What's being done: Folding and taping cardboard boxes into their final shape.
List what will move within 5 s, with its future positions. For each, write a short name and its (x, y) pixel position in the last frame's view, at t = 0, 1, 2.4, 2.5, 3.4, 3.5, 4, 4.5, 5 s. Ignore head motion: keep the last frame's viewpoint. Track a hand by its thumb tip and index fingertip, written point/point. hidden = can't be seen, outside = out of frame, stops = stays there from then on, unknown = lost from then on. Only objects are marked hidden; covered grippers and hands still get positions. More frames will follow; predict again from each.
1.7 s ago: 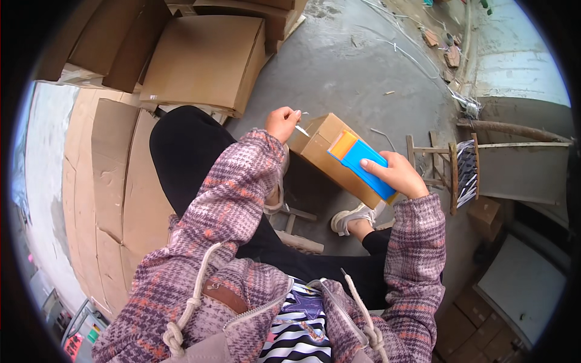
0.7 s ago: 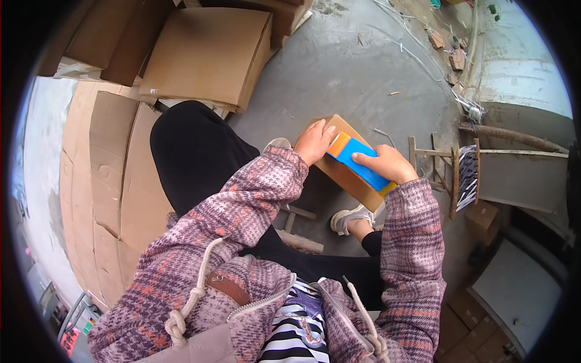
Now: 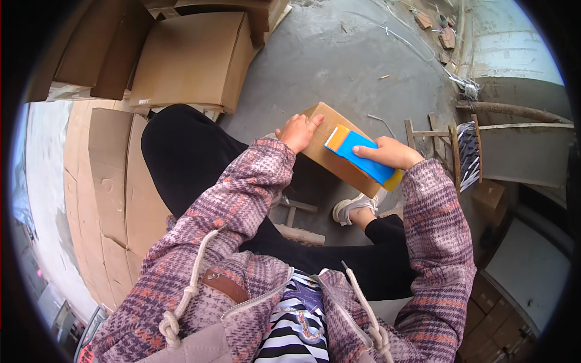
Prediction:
blue and orange tape dispenser: (363, 156) (382, 180) (402, 201) (402, 201) (396, 201) (399, 204) (388, 194) (433, 175) (471, 167)
brown cardboard box: (338, 152) (341, 153) (355, 158) (353, 156) (369, 160) (369, 159) (367, 157) (352, 151) (351, 149)
left hand: (321, 117)/(305, 122) (355, 145)/(357, 118) (363, 165)/(372, 139) (374, 170)/(382, 147) (375, 168)/(382, 147) (374, 168)/(382, 146) (372, 177)/(384, 148) (375, 175)/(383, 151) (325, 103)/(307, 79)
right hand: (354, 152)/(372, 158) (374, 175)/(389, 179) (395, 199)/(403, 200) (395, 198)/(402, 200) (396, 204)/(391, 196) (399, 207)/(393, 196) (380, 190)/(384, 190) (432, 172)/(435, 178) (446, 138)/(460, 131)

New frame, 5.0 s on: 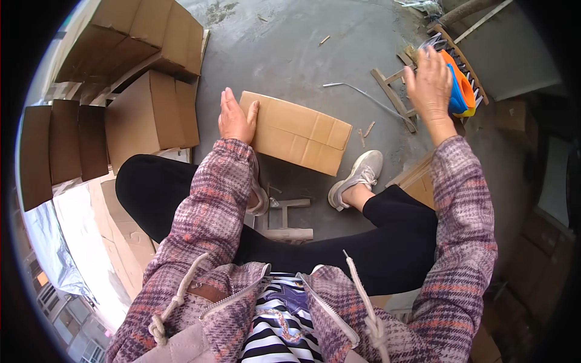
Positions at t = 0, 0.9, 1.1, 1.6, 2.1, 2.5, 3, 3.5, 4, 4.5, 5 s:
brown cardboard box: (295, 132) (300, 140) (315, 142) (246, 96) (129, 118) (122, 115) stops
brown cardboard box: (418, 181) (418, 181) (418, 181) (418, 181) (418, 181) (418, 181) (418, 181) (418, 181) (476, 189) (510, 170) (304, 136)
left hand: (254, 101)/(229, 88) (245, 106)/(257, 112) (263, 107)/(277, 114) (129, 91)/(170, 80) (89, 162)/(75, 162) (145, 138)/(123, 110) (282, 159)/(299, 116) (383, 173)/(388, 160) (407, 185)/(402, 173) (509, 161)/(509, 128) (303, 152)/(299, 133)
right hand: (408, 67)/(422, 51) (363, 128)/(354, 121) (376, 136)/(361, 125) (361, 78)/(334, 64) (149, 125)/(160, 102) (148, 121)/(155, 105) (465, 217)/(468, 216) (427, 230)/(423, 235) (437, 235)/(427, 235) (502, 202)/(494, 191) (302, 137)/(331, 113)

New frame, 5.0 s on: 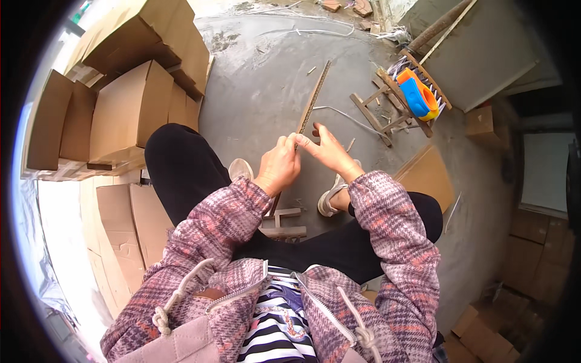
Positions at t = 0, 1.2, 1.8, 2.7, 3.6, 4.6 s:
brown cardboard box: (301, 132) (296, 134) (303, 130) (325, 137) (335, 139) (338, 137)
left hand: (297, 152)/(294, 138) (295, 139)/(279, 135) (273, 127)/(269, 126) (294, 99)/(285, 77) (305, 135)/(299, 112) (311, 154)/(297, 139)

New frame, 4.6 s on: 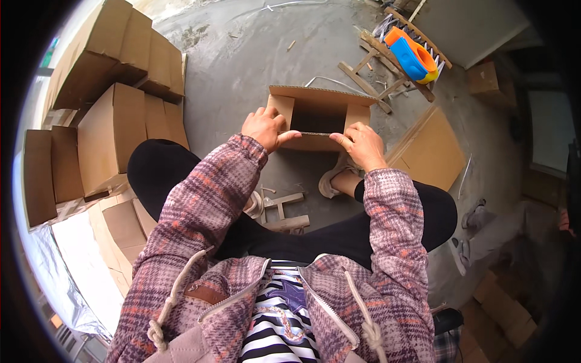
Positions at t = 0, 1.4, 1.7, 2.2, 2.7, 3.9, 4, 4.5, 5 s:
brown cardboard box: (319, 119) (317, 125) (311, 116) (297, 119) (297, 115) (294, 121) (297, 120) (304, 120) (303, 119)
small wooden folding stool: (283, 213) (283, 213) (283, 213) (283, 213) (283, 213) (283, 213) (283, 213) (285, 231) (313, 220)
left hand: (297, 138)/(281, 123) (279, 150)/(307, 114) (278, 155)/(300, 117) (302, 166)/(288, 126) (293, 165)/(285, 125) (284, 166)/(278, 128) (287, 167)/(279, 129) (303, 175)/(293, 131) (314, 170)/(298, 129)
right hand: (332, 140)/(345, 141) (344, 131)/(369, 113) (345, 109)/(357, 93) (313, 88)/(315, 71) (427, 147)/(424, 171) (413, 201)/(399, 189) (397, 195)/(381, 190) (292, 241)/(285, 234) (358, 208)/(351, 205)

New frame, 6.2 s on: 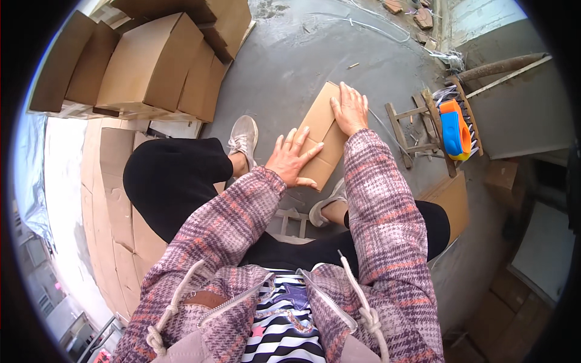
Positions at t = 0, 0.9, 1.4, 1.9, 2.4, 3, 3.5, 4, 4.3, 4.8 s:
blue and orange tape dispenser: (455, 131) (455, 131) (455, 131) (455, 131) (455, 131) (455, 131) (455, 131) (460, 122) (359, 97) (332, 109)
brown cardboard box: (322, 134) (318, 138) (318, 137) (322, 140) (319, 139) (321, 143) (318, 145) (326, 145) (326, 148) (319, 155)
left hand: (314, 187)/(320, 144) (305, 167)/(310, 138) (307, 162)/(288, 124) (312, 166)/(316, 136) (303, 155)/(313, 135) (315, 201)/(329, 172) (318, 202)/(325, 168) (323, 202)/(333, 166) (326, 203)/(336, 166) (295, 115)/(297, 118)
right hand: (332, 99)/(344, 82) (338, 103)/(338, 89) (334, 99)/(336, 86) (344, 106)/(350, 93) (338, 104)/(346, 91) (337, 108)/(341, 94) (344, 97)/(355, 79) (453, 118)/(460, 128) (369, 98)/(368, 105) (336, 113)/(346, 114)

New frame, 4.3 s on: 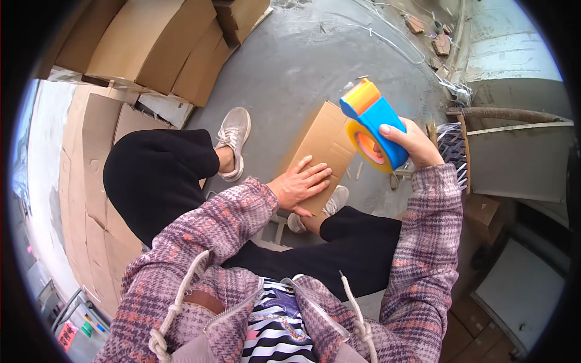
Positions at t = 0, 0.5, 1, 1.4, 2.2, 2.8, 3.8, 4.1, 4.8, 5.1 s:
blue and orange tape dispenser: (374, 125) (339, 126) (338, 126) (341, 131) (353, 145) (356, 145) (348, 141) (348, 142) (365, 156) (380, 173)
left hand: (310, 216)/(328, 181) (297, 121)/(298, 124) (313, 104)/(316, 114) (314, 112)/(316, 121) (324, 125)/(320, 130) (326, 157)/(329, 124) (296, 218)/(326, 203) unknown
right hand: (382, 128)/(377, 130) (341, 131)/(349, 131) (342, 129)/(352, 131) (342, 130)/(355, 138) (349, 142)/(363, 153) (353, 143)/(364, 154) (335, 132)/(352, 136) (336, 133)/(348, 136) (361, 148)/(369, 158) (379, 166)/(382, 176)

